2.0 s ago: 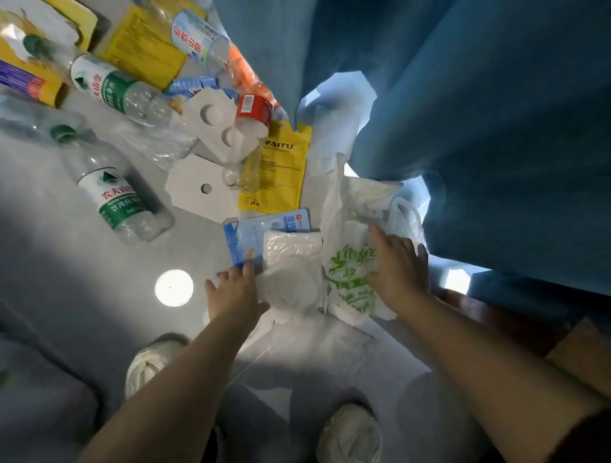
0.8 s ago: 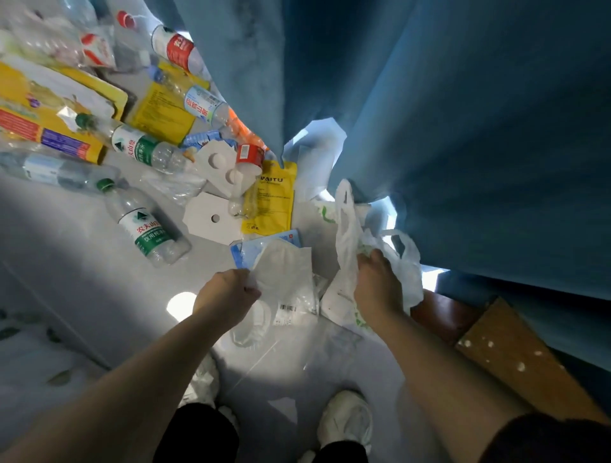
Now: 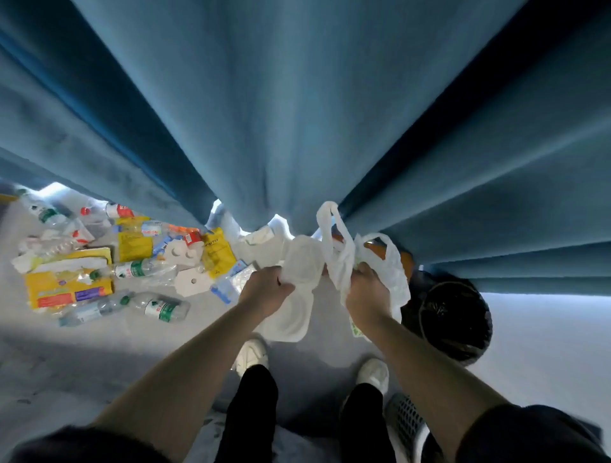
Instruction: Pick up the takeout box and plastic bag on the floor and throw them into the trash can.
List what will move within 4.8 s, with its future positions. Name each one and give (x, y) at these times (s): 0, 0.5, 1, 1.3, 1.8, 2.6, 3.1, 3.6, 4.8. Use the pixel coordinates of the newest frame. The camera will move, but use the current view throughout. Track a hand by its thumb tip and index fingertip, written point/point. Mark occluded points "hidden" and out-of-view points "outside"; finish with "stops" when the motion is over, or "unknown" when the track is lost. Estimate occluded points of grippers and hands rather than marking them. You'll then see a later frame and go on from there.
white clamshell takeout box: (294, 288) (443, 321) (438, 301) (459, 305) (443, 320) (446, 316) hidden hidden hidden
white plastic carrier bag with green print: (368, 270) (494, 340) (442, 319) (451, 321) (442, 315) stops
white paper bag with barcode: (243, 279) (243, 279) (243, 279) (243, 279) (243, 279) (243, 279) (243, 279) (243, 279) (258, 297)
left hand: (292, 283)/(283, 284) (446, 314)/(440, 307) (435, 296)/(436, 294) (453, 302)/(456, 301) (432, 315)/(430, 315) (438, 324)/(439, 308) (376, 329)/(381, 309) (297, 334)/(298, 310) (254, 294)/(265, 273)
right hand: (342, 280)/(348, 267) (505, 358)/(496, 350) (442, 320)/(445, 309) (453, 323)/(455, 311) (448, 346)/(445, 325) (440, 338)/(442, 323) (399, 337)/(407, 317) (340, 351)/(345, 326) (294, 308)/(302, 287)

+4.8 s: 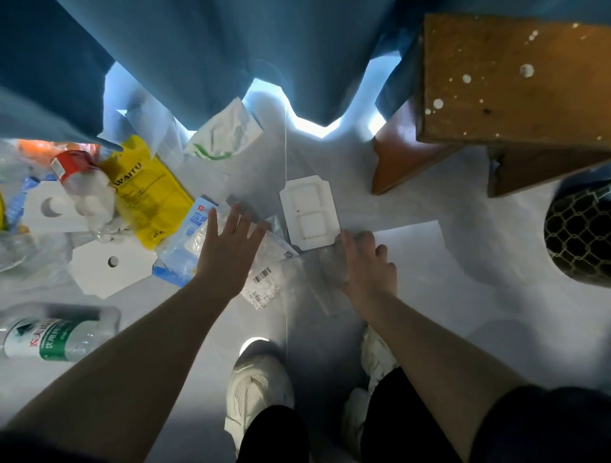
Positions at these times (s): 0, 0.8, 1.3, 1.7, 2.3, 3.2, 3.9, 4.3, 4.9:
white paper bag with barcode: (256, 269) (327, 213) outside outside outside outside stops
translucent packaging bag: (327, 279) (448, 278) outside outside outside hidden hidden hidden hidden
left hand: (246, 266)/(260, 216) (288, 248)/(287, 236) outside outside outside outside outside (289, 313)/(264, 219) (268, 271)/(244, 215)
right hand: (338, 275)/(346, 228) (485, 282)/(492, 287) outside outside outside outside outside (413, 336)/(414, 256) (317, 269)/(331, 222)

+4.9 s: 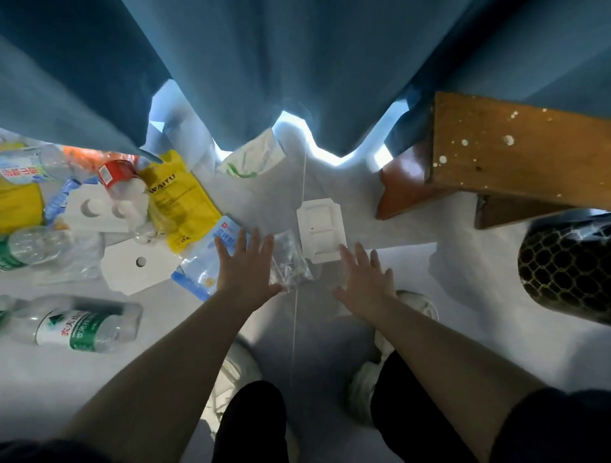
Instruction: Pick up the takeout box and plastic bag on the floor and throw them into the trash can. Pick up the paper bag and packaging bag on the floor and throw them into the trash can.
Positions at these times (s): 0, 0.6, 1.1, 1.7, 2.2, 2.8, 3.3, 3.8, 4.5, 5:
small clear plastic wrapper: (289, 261) (294, 273) (290, 271) (330, 276) outside outside outside hidden hidden hidden
white cardboard insert tray: (322, 230) (320, 227) (334, 237) (381, 259) outside outside stops
left hand: (285, 279)/(268, 229) (280, 251)/(273, 241) (278, 256)/(273, 255) (306, 267)/(315, 260) outside outside outside outside (190, 260)/(182, 218) (214, 200)/(215, 167)
right hand: (327, 280)/(342, 240) (313, 242)/(341, 216) (320, 250)/(356, 224) (404, 269)/(405, 246) outside outside outside outside (268, 230)/(259, 181) (258, 193)/(234, 168)

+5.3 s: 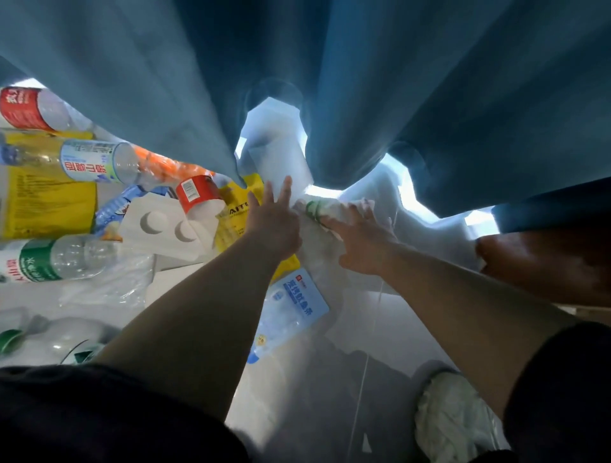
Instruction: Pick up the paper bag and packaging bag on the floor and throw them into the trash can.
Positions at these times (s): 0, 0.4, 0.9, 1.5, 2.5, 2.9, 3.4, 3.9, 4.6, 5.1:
small frosted plastic pouch: (282, 172) (285, 184) (438, 221) outside outside outside outside hidden hidden hidden
crumpled white wrapper with green print: (327, 212) (344, 267) (529, 324) outside outside outside stops
yellow WAITU pouch: (239, 221) (239, 221) (239, 221) (239, 221) (239, 221) (239, 221) (239, 221) (239, 221) (239, 221) (247, 243)
left hand: (297, 228)/(301, 194) (289, 242)/(291, 208) (435, 351)/(452, 255) unknown
right hand: (342, 252)/(321, 213) (355, 271)/(349, 255) outside outside outside outside unknown

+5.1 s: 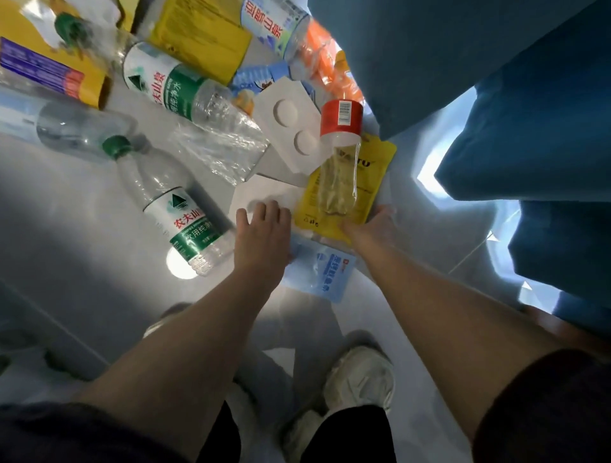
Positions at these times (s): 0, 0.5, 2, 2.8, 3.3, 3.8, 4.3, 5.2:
blue snack pouch: (317, 268) (305, 270) hidden hidden hidden outside outside hidden
yellow WAITU pouch: (347, 187) (362, 198) outside hidden hidden outside outside outside
white card with a hole: (264, 199) (272, 216) (277, 234) stops
left hand: (295, 249)/(279, 211) (278, 249)/(275, 236) unknown
right hand: (336, 215)/(369, 213) (363, 227)/(366, 226) outside unknown

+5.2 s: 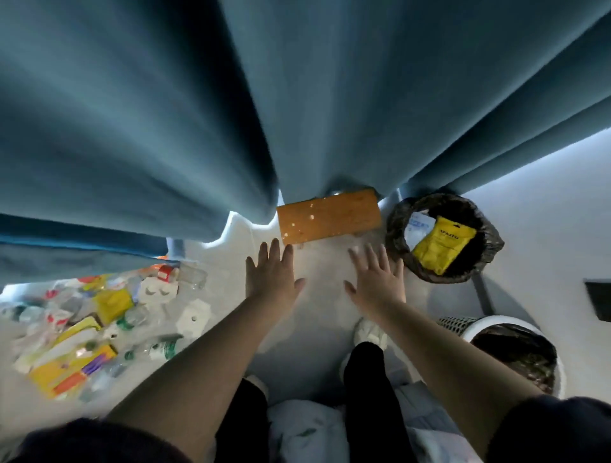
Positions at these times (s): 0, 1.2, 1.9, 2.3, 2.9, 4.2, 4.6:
white card with a hole: (194, 318) (194, 318) (196, 309) (151, 330) outside (436, 230) (421, 230)
large frosted plastic bag: hidden (199, 295) (207, 283) (185, 280) outside (513, 257) (457, 247)
left hand: (304, 272)/(288, 238) (185, 332)/(160, 323) (191, 313)/(182, 311) (145, 332)/(140, 336) outside (427, 227)/(424, 221) (412, 227)/(409, 226)
right hand: (342, 276)/(351, 243) (211, 303)/(205, 278) (215, 287)/(219, 281) (195, 290)/(199, 288) outside (519, 280)/(521, 282) (457, 263)/(458, 264)

